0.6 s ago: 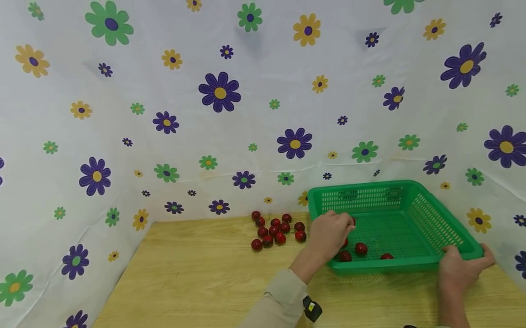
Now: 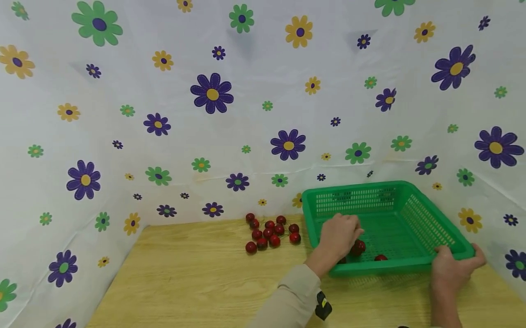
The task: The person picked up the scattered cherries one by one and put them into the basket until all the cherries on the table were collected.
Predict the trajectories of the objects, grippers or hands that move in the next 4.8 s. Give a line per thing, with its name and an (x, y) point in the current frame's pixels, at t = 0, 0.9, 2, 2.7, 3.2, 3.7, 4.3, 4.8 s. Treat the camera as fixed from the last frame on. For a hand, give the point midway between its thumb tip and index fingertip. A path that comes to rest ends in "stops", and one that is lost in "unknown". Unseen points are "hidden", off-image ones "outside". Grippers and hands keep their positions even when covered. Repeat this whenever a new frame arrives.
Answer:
red cherry: (356, 250) hidden (344, 241) stops
left hand: (345, 226) (334, 236) (265, 223) (231, 221) (240, 224) (242, 221) (237, 225) (238, 230)
right hand: (440, 240) (440, 239) (455, 245) (417, 244) (415, 241) (417, 243) stops

